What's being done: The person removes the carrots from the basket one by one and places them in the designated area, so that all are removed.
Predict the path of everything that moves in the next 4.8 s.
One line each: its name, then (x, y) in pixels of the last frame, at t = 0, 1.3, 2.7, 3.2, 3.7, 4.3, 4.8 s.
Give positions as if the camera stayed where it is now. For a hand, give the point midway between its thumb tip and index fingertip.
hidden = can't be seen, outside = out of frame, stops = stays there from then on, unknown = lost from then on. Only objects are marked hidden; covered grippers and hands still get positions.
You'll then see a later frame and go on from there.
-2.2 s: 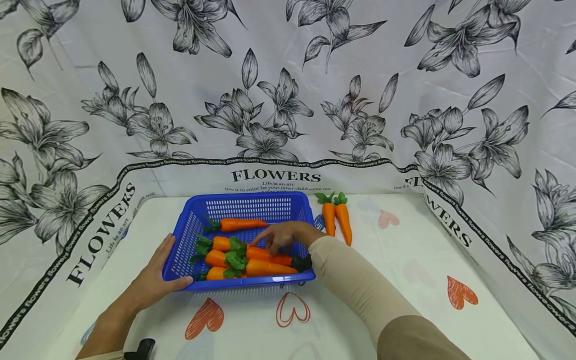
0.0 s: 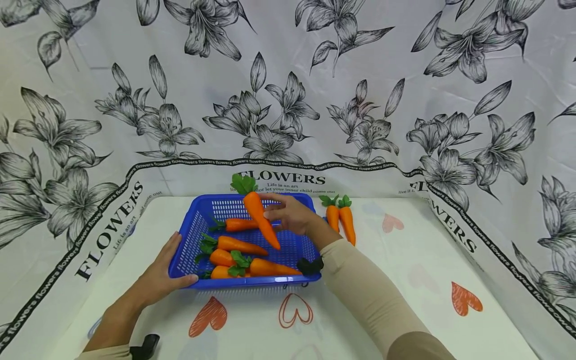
orange toy carrot with green leaves: (259, 215) (280, 198) (321, 190) (337, 194) (354, 184) (369, 185) (373, 189)
right hand: (254, 206) (278, 186) (321, 177) (338, 174) (356, 172) (371, 175) (374, 179)

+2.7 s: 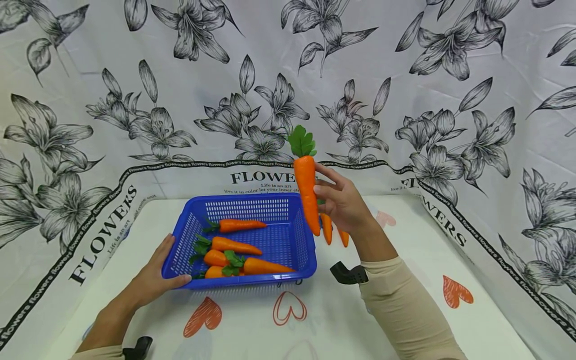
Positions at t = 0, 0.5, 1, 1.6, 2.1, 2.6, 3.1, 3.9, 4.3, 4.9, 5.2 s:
orange toy carrot with green leaves: (308, 188) (324, 191) (341, 181) (355, 182) (359, 185) (360, 194) (361, 200) (360, 211) (358, 217) (357, 220) (356, 221)
right hand: (308, 175) (325, 172) (343, 169) (358, 172) (362, 176) (363, 186) (362, 194) (361, 205) (359, 211) (356, 214) (355, 215)

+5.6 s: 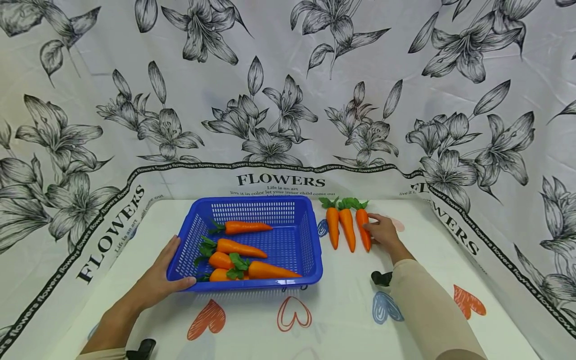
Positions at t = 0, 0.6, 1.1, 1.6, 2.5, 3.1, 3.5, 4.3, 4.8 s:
right hand: (360, 220) (367, 218) (371, 202) (364, 184) (300, 180) (262, 196) (251, 206) (240, 237) (241, 252)

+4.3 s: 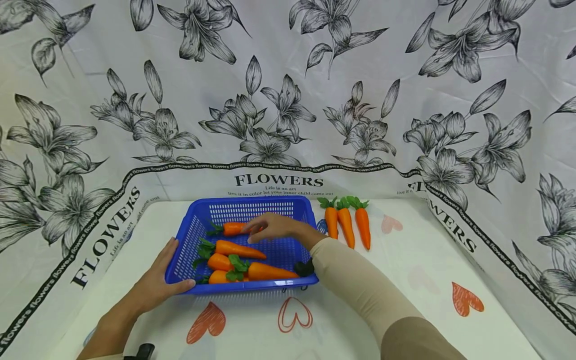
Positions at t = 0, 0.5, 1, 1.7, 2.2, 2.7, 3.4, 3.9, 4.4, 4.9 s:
plump orange toy carrot with green leaves: (267, 272) (267, 272) (267, 272) (266, 273) (262, 269) (262, 253) (264, 230) (271, 227) (281, 223) (296, 216)
right hand: (239, 238) (240, 253) (246, 267) (252, 273) (247, 264) (246, 246) (255, 214) (265, 208) (277, 204) (295, 195)

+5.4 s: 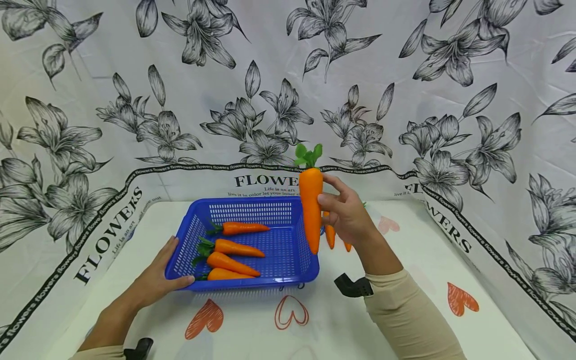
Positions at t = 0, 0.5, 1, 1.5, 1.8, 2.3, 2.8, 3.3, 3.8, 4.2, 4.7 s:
plump orange toy carrot with green leaves: (311, 205) (334, 200) (349, 198) (363, 195) (373, 191) (381, 193) (385, 197) (386, 203) (384, 209) (383, 216) (379, 223)
right hand: (312, 185) (334, 180) (350, 178) (366, 177) (375, 180) (385, 183) (389, 187) (389, 195) (386, 201) (384, 207) (379, 215)

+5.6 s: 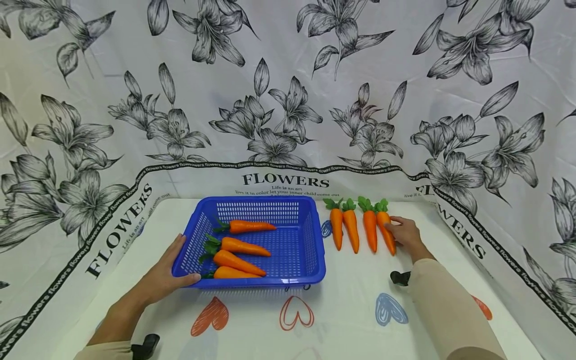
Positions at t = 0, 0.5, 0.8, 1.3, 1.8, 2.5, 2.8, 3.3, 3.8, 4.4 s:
right hand: (384, 222) (388, 221) (390, 222) (394, 212) (395, 191) (379, 181) (361, 178) (313, 176) (279, 180) (256, 187)

